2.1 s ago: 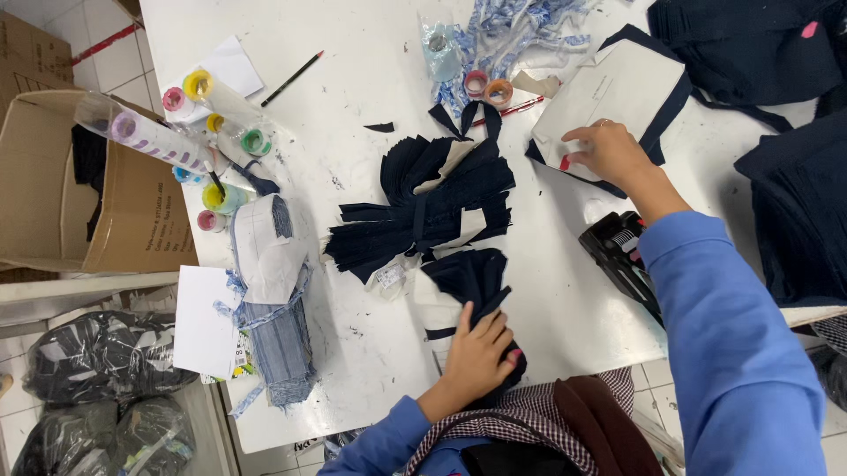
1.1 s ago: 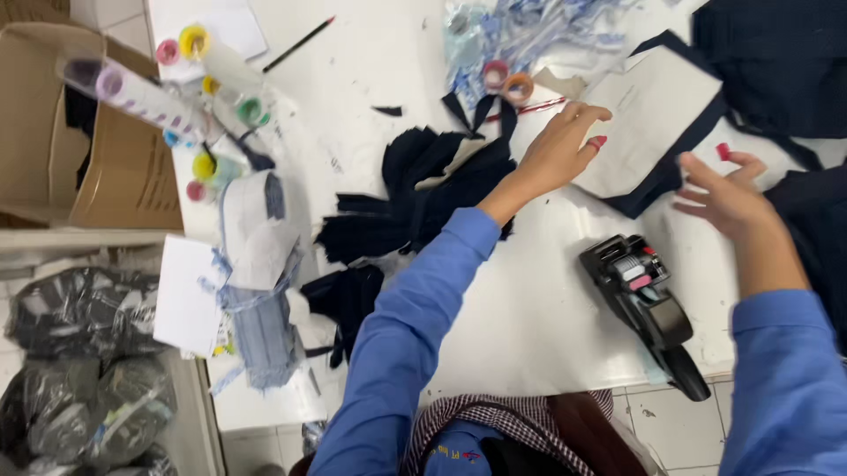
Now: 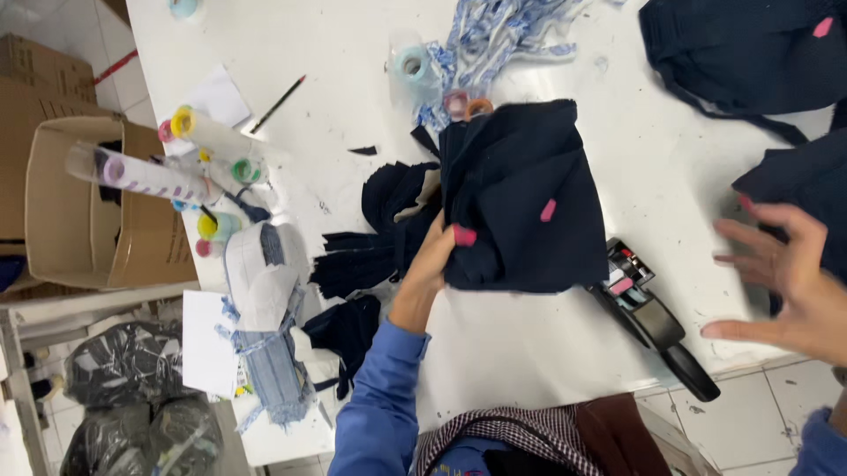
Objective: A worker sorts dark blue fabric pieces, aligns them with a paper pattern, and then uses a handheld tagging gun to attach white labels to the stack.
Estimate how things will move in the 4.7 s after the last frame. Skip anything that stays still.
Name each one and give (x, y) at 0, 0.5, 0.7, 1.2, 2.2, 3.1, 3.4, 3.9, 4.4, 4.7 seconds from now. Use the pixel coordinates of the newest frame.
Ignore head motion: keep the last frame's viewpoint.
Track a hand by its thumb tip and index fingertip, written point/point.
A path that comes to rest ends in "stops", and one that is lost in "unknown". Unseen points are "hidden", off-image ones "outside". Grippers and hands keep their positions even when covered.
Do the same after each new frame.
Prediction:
stack of navy fabric panels with paper pattern: (523, 198) (519, 320) (512, 324) (507, 329) (531, 333) stops
black handheld label gun: (646, 311) (658, 295) stops
small red sticker: hidden hidden hidden hidden (488, 375) (482, 396) (504, 391) (541, 393) hidden hidden
left hand: (472, 243)/(470, 202) (488, 373)/(444, 327) (492, 358)/(459, 317) (513, 398)/(475, 349) (449, 345)/(514, 312) (444, 370)/(486, 320) (471, 362)/(518, 320) (462, 325)/(512, 300) (472, 342)/(460, 315) (490, 364)/(470, 326)
right hand: (714, 345)/(752, 229) (658, 352)/(717, 309) (622, 361)/(658, 356) (547, 292)/(584, 263) (499, 375)/(540, 362) (493, 405)/(494, 380) (512, 395)/(511, 386) (552, 400)/(547, 397) (590, 367)/(617, 362) (554, 385)/(588, 368)

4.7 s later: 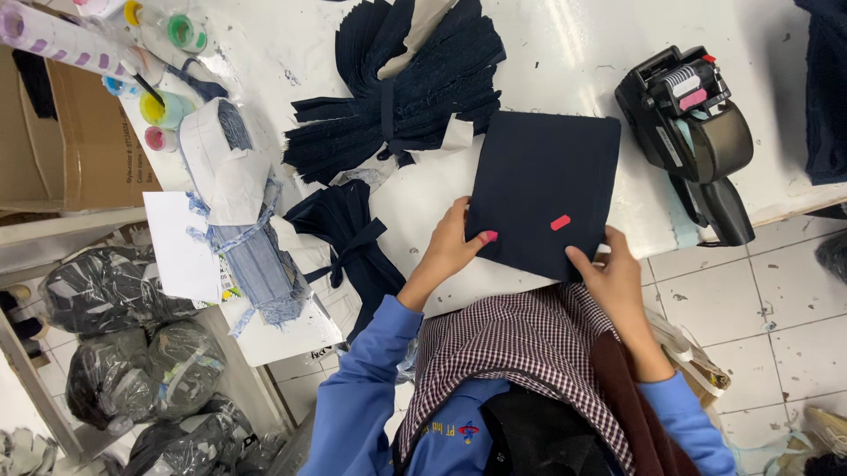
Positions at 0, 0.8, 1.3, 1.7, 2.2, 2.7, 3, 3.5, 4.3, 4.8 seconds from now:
stack of navy fabric panels with paper pattern: (544, 193) (547, 185) (544, 183) (542, 183) (540, 184) (542, 188) (545, 192) (540, 190) (537, 172) (548, 107)
black handheld label gun: (690, 135) (690, 135) (690, 135) (690, 135) (690, 135) (690, 135) (690, 135) (690, 135) (683, 134) (595, 241)
left hand: (495, 238)/(471, 203) (495, 199)/(494, 180) (554, 264)/(555, 251) (492, 197)/(460, 180) (547, 249)/(542, 248) (488, 200)/(463, 174) (520, 251)/(502, 206) (486, 290)/(524, 224) (567, 258)/(582, 208) (554, 315)/(548, 172)
right hand: (566, 250)/(602, 233) (590, 259)/(621, 233) (588, 257)/(583, 250) (618, 250)/(621, 226) (607, 234)/(609, 221) (623, 208)/(571, 221) (622, 217)/(569, 223) (556, 246)/(571, 231) (657, 196)/(673, 179) (583, 285)/(598, 250)

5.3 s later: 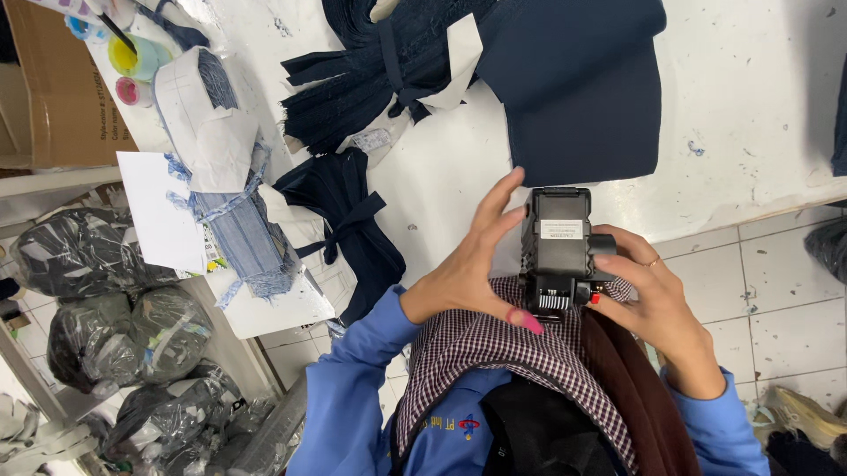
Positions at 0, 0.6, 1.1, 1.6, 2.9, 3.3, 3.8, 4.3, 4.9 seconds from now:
stack of navy fabric panels with paper pattern: (576, 79) (576, 79) (576, 79) (576, 79) (576, 79) (578, 74) (562, 121) (566, 108) (562, 103)
black handheld label gun: (562, 251) (570, 248) (573, 244) (574, 243) (579, 215) (702, 225) (628, 254) (636, 258) (636, 240)
left hand: (533, 337)/(523, 215) (530, 288)/(531, 277) (530, 273)/(534, 268) (527, 267)/(529, 277) (587, 276)/(562, 165) (578, 184)/(603, 141) (558, 234)/(552, 210) (504, 160)/(501, 146) (572, 189)/(550, 172)
right hand: (590, 300)/(595, 267) (593, 293)/(611, 260) (594, 293)/(615, 258) (594, 292)/(615, 258) (589, 308)/(619, 225) (673, 289)/(692, 310) (635, 313)/(655, 316) (635, 318)/(661, 319) (638, 308)/(664, 301)

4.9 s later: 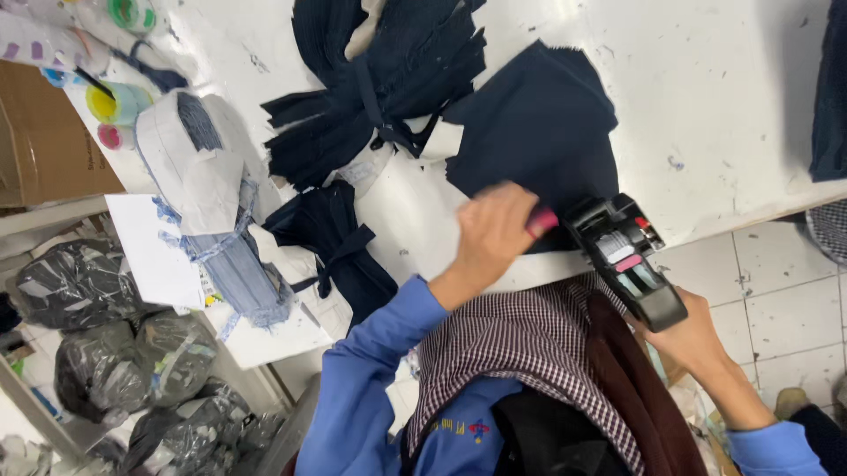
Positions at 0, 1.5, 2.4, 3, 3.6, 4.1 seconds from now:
black handheld label gun: (622, 258) (622, 254) (629, 254) (624, 270) (657, 275) (651, 270)
left hand: (554, 224)/(533, 205) (567, 255)/(548, 231) (569, 243)/(540, 215) (542, 229)/(525, 245) (561, 230)/(543, 244) (512, 184)/(516, 189)
right hand: (628, 324)/(652, 317) (624, 319)/(648, 319) (633, 322)/(658, 324) (626, 316)/(640, 309) (653, 339)/(674, 351) (652, 331)/(676, 340)

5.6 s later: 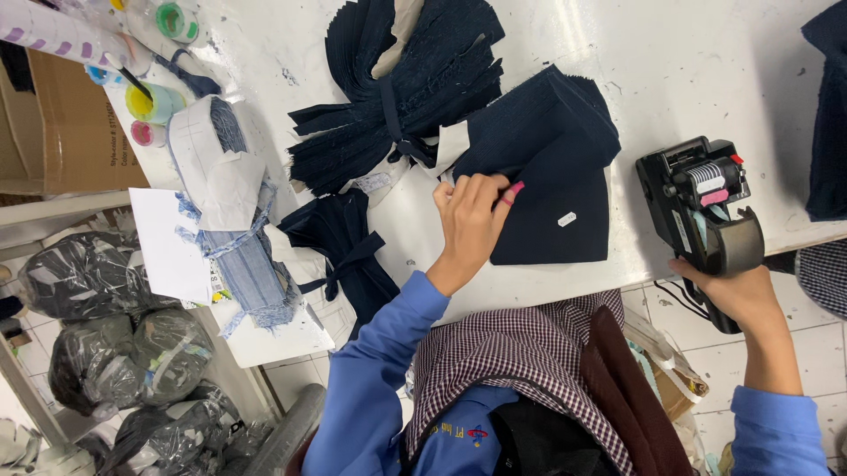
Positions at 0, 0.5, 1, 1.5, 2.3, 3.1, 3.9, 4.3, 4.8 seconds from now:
black handheld label gun: (701, 212) (700, 215) (643, 305) (617, 266) (617, 261) (628, 279) (611, 256) (621, 267) (617, 262)
left hand: (513, 192)/(507, 194) (495, 153)/(476, 127) (534, 227)/(532, 219) (504, 208)/(512, 211) (537, 224)/(520, 206) (545, 256)/(543, 241) (551, 245)/(538, 228) (538, 227)/(526, 235) (540, 237)/(533, 247)
right hand: (674, 269)/(689, 242) (682, 271)/(691, 267) (640, 353)/(671, 362) (618, 330)/(646, 333) (622, 325)/(651, 326) (623, 339)/(647, 341) (617, 316)/(644, 328) (620, 331)/(645, 342) (622, 327)/(650, 336)

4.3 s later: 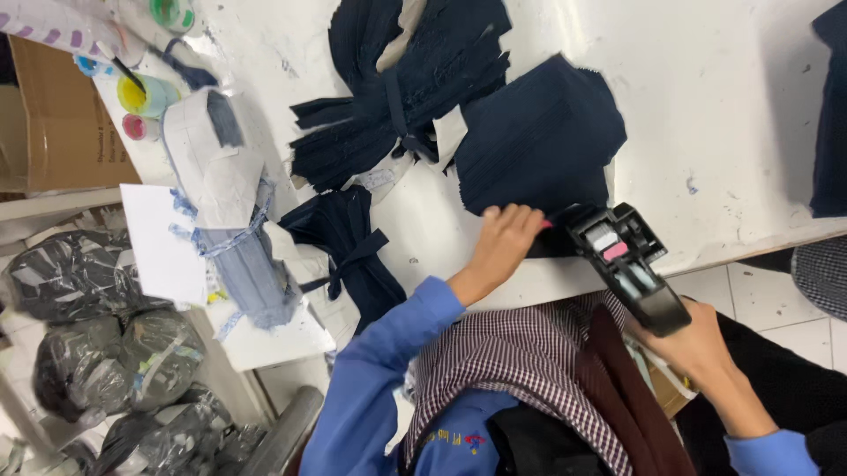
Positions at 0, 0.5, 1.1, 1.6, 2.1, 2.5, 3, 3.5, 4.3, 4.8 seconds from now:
black handheld label gun: (627, 264) (624, 259) (619, 260) (635, 270) (627, 274) (624, 264) (635, 268) (657, 266) (628, 281) (608, 256)
left hand: (546, 224)/(534, 233) (547, 235)/(540, 244) (547, 248)/(540, 234) (551, 239)/(543, 236) (527, 238)/(537, 246) (539, 231)/(537, 241) (534, 232)/(539, 244) (541, 235)/(552, 235) (523, 238)/(531, 244) (552, 256)/(533, 246)
right hand: (627, 329)/(652, 339) (629, 325)/(658, 333) (626, 324)/(654, 331) (627, 333)/(655, 341) (624, 335)/(647, 340) (627, 327)/(655, 335) (624, 327)/(668, 345) (650, 329)/(675, 343) (633, 345)/(650, 350) (614, 318)/(640, 317)

